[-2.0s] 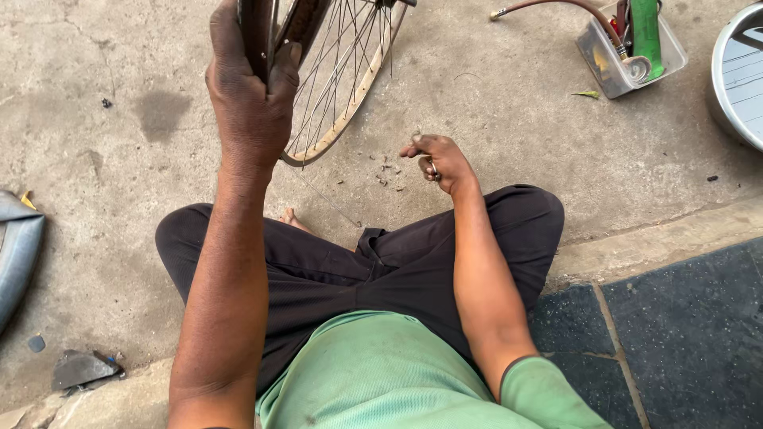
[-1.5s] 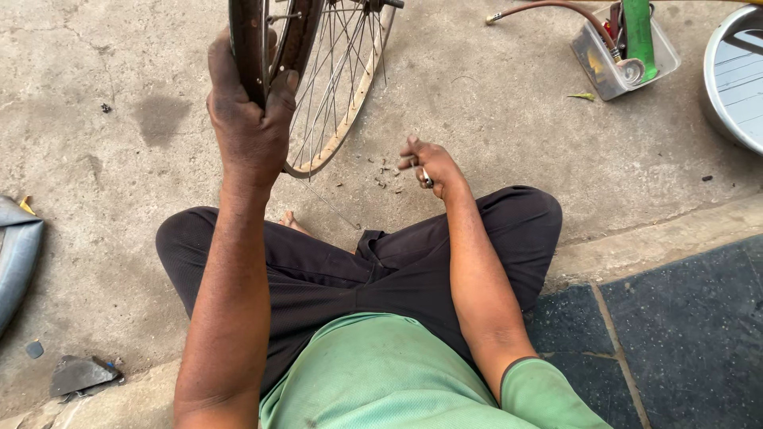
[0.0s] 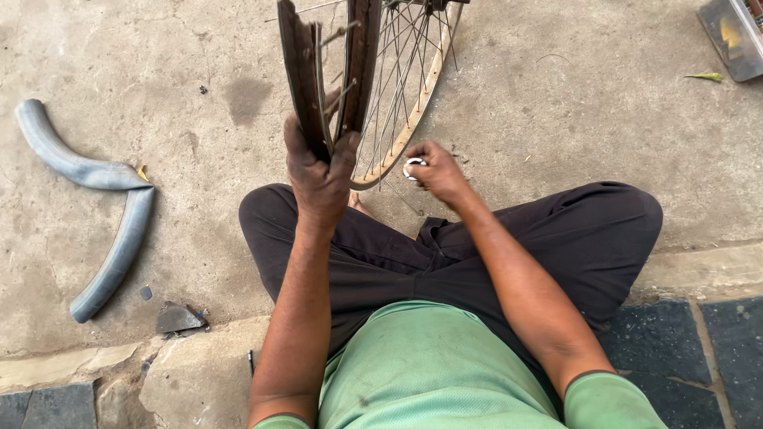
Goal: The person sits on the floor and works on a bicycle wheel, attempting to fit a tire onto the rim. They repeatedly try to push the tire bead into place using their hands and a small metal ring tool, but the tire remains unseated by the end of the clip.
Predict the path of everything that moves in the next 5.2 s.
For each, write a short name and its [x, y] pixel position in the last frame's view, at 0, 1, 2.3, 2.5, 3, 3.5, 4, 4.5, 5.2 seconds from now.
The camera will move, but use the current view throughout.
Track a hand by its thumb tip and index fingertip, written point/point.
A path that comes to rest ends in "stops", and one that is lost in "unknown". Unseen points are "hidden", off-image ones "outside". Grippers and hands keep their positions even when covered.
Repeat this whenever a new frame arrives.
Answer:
broken rusty spoked bicycle wheel: [376, 66] [370, 76] [369, 63] [378, 57] [378, 63] [381, 66] [383, 59] outside outside
small metal ring spoke key: [415, 168] [492, 156] [425, 171] [413, 169] [398, 168] [396, 171] [393, 169] [398, 172] [405, 176]
left hand: [356, 131]/[327, 105] [360, 148]/[313, 117] [349, 140]/[301, 102] [359, 119]/[322, 84] [367, 108]/[338, 76] [372, 109]/[342, 74] [376, 111]/[342, 66] [443, 79]/[405, 14] [443, 19]/outside
right hand: [409, 169]/[410, 156] [497, 154]/[493, 144] [419, 153]/[420, 161] [408, 162]/[407, 165] [399, 158]/[392, 155] [394, 161]/[391, 161] [393, 167]/[402, 170] [399, 160]/[396, 147] [394, 170]/[395, 161]

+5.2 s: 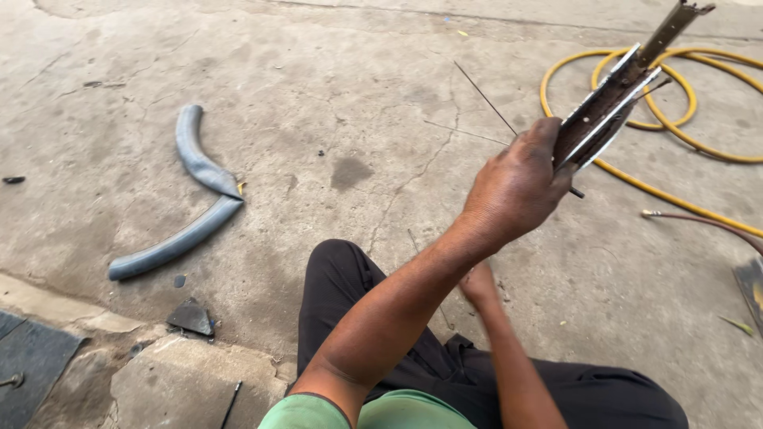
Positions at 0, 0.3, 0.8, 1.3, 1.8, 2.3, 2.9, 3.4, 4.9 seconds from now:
broken rusty spoked bicycle wheel: [584, 131] [591, 129] [525, 174] [508, 186] [514, 184] [515, 186] [519, 188] [515, 189] [513, 186]
small metal ring spoke key: [460, 272] [463, 275] [428, 268] [428, 265] [429, 262] stops
left hand: [566, 164]/[555, 136] [570, 166]/[553, 134] [529, 166]/[524, 142] [530, 171]/[523, 139] [536, 171]/[532, 137] [535, 176]/[529, 144] [535, 179]/[528, 149] [532, 181]/[528, 148] [526, 187]/[518, 144]
right hand: [451, 264]/[453, 257] [460, 264]/[457, 269] [436, 260]/[426, 257] [424, 262]/[439, 271] [426, 251]/[437, 238] [426, 257]/[440, 268] [436, 258]/[435, 242] [433, 259]/[430, 263] [432, 261]/[432, 267]

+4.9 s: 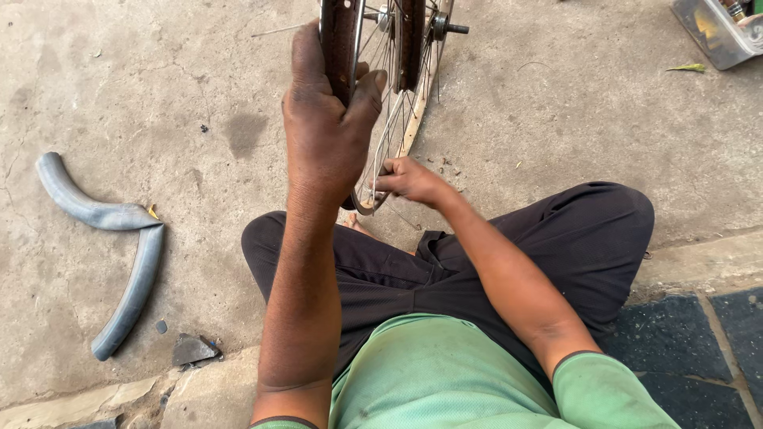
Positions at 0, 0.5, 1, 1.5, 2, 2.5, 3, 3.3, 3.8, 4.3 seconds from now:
broken rusty spoked bicycle wheel: [393, 66] [395, 64] [397, 66] [394, 66] [393, 66] [391, 64] [387, 62] [390, 60] [376, 61] [379, 58]
left hand: [378, 74]/[333, 25] [378, 71]/[336, 28] [378, 71]/[337, 19] [376, 72]/[338, 30] [373, 73]/[334, 29] [371, 71]/[330, 26] [362, 68]/[324, 28] [368, 64]/[328, 27] [343, 65]/[295, 18] [356, 70]/[313, 25]
right hand: [374, 185]/[380, 190] [369, 180]/[388, 184] [367, 179]/[374, 177] [370, 183]/[389, 188] [371, 186]/[391, 185] [369, 183]/[390, 188] [371, 187]/[363, 177] [367, 178]/[376, 160] [370, 182]/[385, 188] [368, 190]/[362, 175]

